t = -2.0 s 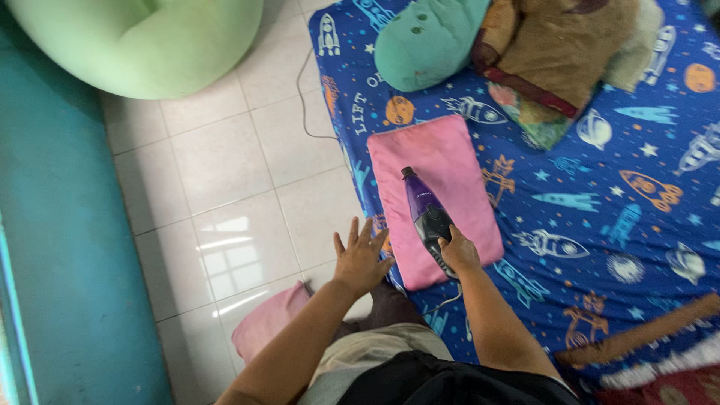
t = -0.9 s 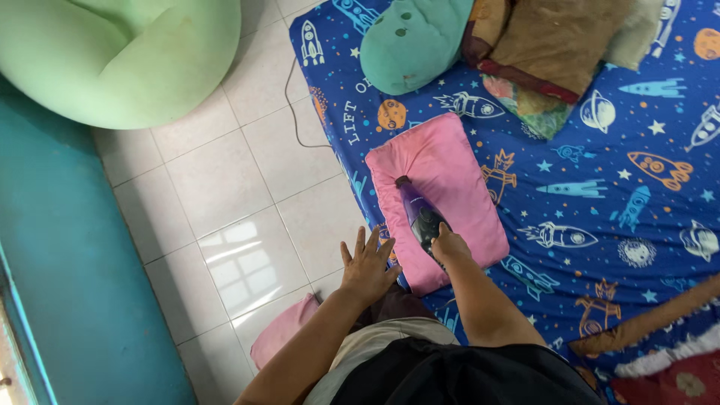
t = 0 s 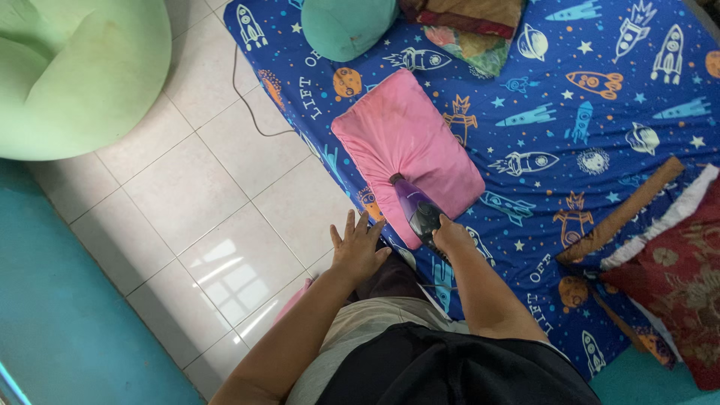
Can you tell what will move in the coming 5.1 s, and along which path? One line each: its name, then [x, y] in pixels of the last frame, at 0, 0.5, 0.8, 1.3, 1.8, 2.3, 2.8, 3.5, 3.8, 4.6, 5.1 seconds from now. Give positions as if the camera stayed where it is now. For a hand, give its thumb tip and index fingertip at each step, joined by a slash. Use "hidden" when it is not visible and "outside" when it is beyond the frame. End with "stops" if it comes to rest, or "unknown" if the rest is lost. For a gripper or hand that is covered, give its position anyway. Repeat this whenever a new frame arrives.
purple and black handheld vacuum: [421, 213] [443, 227] [467, 226] [436, 169] [404, 153] [408, 160] [416, 183] [432, 211] [437, 227] [464, 271] [456, 209]
left hand: [390, 253]/[382, 221] [397, 256]/[390, 226] [403, 251]/[395, 221] [404, 230]/[392, 204] [392, 222]/[375, 200] [394, 223]/[379, 199] [396, 235]/[383, 208] [400, 255]/[388, 225] [400, 264]/[390, 232] [399, 277]/[395, 243] [402, 253]/[395, 222]
right hand: [435, 231]/[444, 215] [465, 252]/[474, 233] [488, 249]/[497, 229] [455, 191]/[464, 174] [413, 167]/[423, 151] [420, 181]/[430, 163] [430, 201]/[440, 185] [445, 227]/[456, 210] [449, 244]/[459, 229] [475, 293]/[487, 282] [467, 236]/[481, 224]

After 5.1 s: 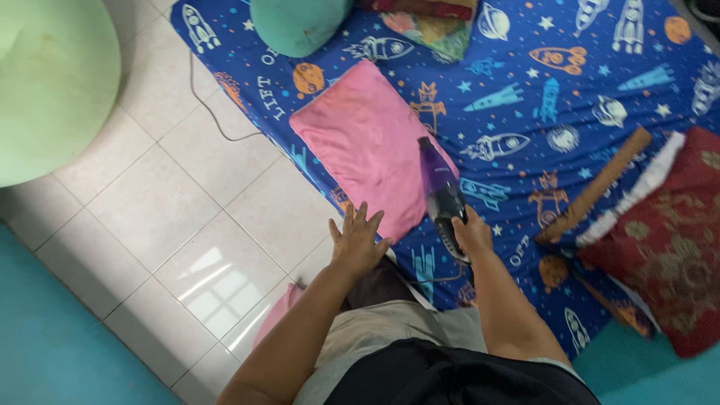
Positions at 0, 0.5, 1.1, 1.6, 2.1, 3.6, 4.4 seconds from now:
purple and black handheld vacuum: [442, 192] [396, 115] [395, 115] [410, 141] [420, 163] [433, 190] [465, 169]
bright pink rectangular pillow: [372, 150] [372, 150] [372, 150] [372, 150] [372, 150] [372, 150] [367, 167]
left hand: [390, 242]/[381, 212] [387, 187]/[371, 164] [388, 186]/[372, 165] [387, 205]/[373, 181] [382, 225]/[370, 197] [415, 219]/[402, 204] [374, 221]/[348, 222]
right hand: [455, 218]/[468, 205] [404, 131]/[413, 117] [406, 133]/[416, 118] [420, 158]/[429, 146] [431, 178]/[439, 174] [451, 218]/[464, 210] [471, 202]/[484, 199]

